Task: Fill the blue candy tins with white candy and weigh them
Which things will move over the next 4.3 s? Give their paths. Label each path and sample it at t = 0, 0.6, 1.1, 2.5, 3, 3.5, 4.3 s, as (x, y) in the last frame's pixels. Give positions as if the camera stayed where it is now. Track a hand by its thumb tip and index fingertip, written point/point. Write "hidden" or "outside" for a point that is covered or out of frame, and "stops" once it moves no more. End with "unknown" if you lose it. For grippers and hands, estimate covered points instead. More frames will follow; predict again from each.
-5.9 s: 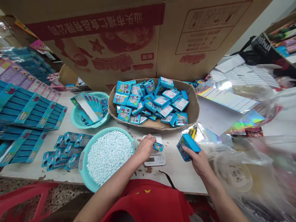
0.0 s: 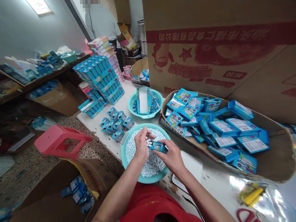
blue candy tin: (158, 147) (161, 151) hidden (157, 151) (158, 152) (161, 154) (201, 164)
left hand: (146, 127)/(150, 134) (141, 127)/(146, 135) (156, 141)/(153, 139) (148, 130)/(147, 135) (149, 129)/(150, 136) (152, 131)/(152, 142) (158, 150)/(154, 140)

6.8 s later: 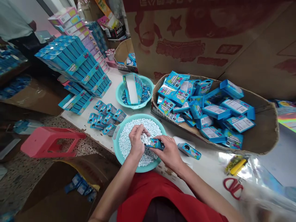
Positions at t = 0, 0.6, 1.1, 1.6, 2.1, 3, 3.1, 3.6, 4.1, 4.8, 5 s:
blue candy tin: (155, 144) (156, 144) (155, 145) (164, 146) (161, 146) (150, 142) (151, 144) (152, 144) (152, 143) (154, 144) (154, 144)
left hand: (142, 125)/(144, 131) (143, 127)/(146, 133) (137, 124)/(141, 130) (153, 130)/(152, 126) (140, 128)/(140, 132) (135, 125)/(136, 128) (135, 124)/(136, 129) (137, 124)/(138, 130) (138, 124)/(138, 131) (144, 125)/(140, 131) (141, 122)/(139, 129)
right hand: (152, 148)/(153, 141) (153, 149)/(154, 141) (155, 149)/(157, 143) (164, 150)/(168, 142) (160, 148)/(162, 141) (148, 147)/(150, 140) (149, 147)/(150, 140) (150, 146)/(152, 139) (151, 147)/(151, 141) (150, 148)/(153, 141) (153, 148)/(156, 140)

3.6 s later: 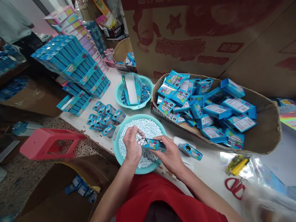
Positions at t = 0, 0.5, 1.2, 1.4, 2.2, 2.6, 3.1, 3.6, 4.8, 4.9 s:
blue candy tin: (152, 144) (152, 144) (154, 145) (154, 145) (217, 167) stops
left hand: (137, 125)/(138, 131) (138, 125)/(138, 132) (144, 126)/(141, 132) (141, 123)/(139, 130) (160, 138)/(157, 139) (188, 146)/(193, 149) (191, 145)/(196, 147) (168, 136)/(163, 132) (150, 138)/(151, 137) (149, 139)/(151, 138)
right hand: (151, 147)/(153, 140) (151, 148)/(151, 142) (151, 149)/(153, 141) (153, 149)/(156, 141) (216, 170)/(227, 171) (224, 173)/(230, 171) (229, 173)/(232, 170) (227, 174)/(228, 170) (225, 173)/(226, 169) (225, 173)/(225, 170)

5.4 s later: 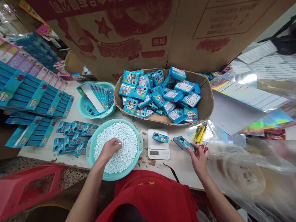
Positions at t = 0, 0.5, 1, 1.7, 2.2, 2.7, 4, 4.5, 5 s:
blue candy tin: (160, 138) (160, 138) (160, 138) (161, 137) (61, 169) (68, 155) stops
blue candy tin: (184, 144) (184, 144) (185, 144) (184, 145) (161, 140) (160, 139) (125, 149) (147, 144) (155, 142)
left hand: (122, 144)/(121, 144) (156, 135)/(158, 135) (137, 134)/(136, 136) (159, 142)/(159, 135) (63, 167)/(56, 170) (75, 153)/(63, 154) (100, 136)/(108, 144) (112, 139)/(112, 139) (115, 141)/(107, 138)
right hand: (189, 147)/(190, 144) (190, 147)/(192, 144) (189, 147)/(190, 144) (181, 146)/(187, 144) (158, 143)/(163, 136) (177, 144)/(178, 139) (122, 154)/(124, 146) (146, 148)/(148, 141) (159, 119)/(162, 110)

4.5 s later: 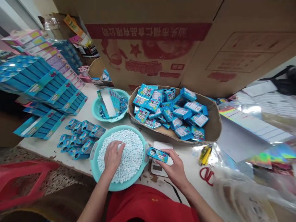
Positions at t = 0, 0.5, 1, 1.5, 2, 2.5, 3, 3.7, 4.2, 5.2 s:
blue candy tin: (158, 155) (166, 154) (166, 154) (166, 154) (166, 154) (166, 154) (153, 151) (134, 151) (132, 151) (56, 146)
blue candy tin: hidden hidden (170, 112) (147, 155) (182, 159) (187, 169) (187, 171) (188, 174) stops
left hand: (123, 143)/(123, 144) (123, 146)/(115, 142) (124, 142)/(124, 144) (112, 143)/(114, 145) (121, 145)/(120, 148) (128, 147)/(126, 142) (123, 139)/(134, 138) (124, 141)/(127, 141) (126, 159)/(126, 141) (62, 146)/(52, 144)
right hand: (158, 158)/(160, 151) (171, 132)/(175, 124) (171, 117)/(173, 109) (149, 153)/(151, 147) (183, 159)/(185, 149) (186, 169)/(186, 162) (151, 154)/(153, 146) (135, 154)/(138, 146) (132, 155)/(135, 146) (166, 145)/(169, 142)

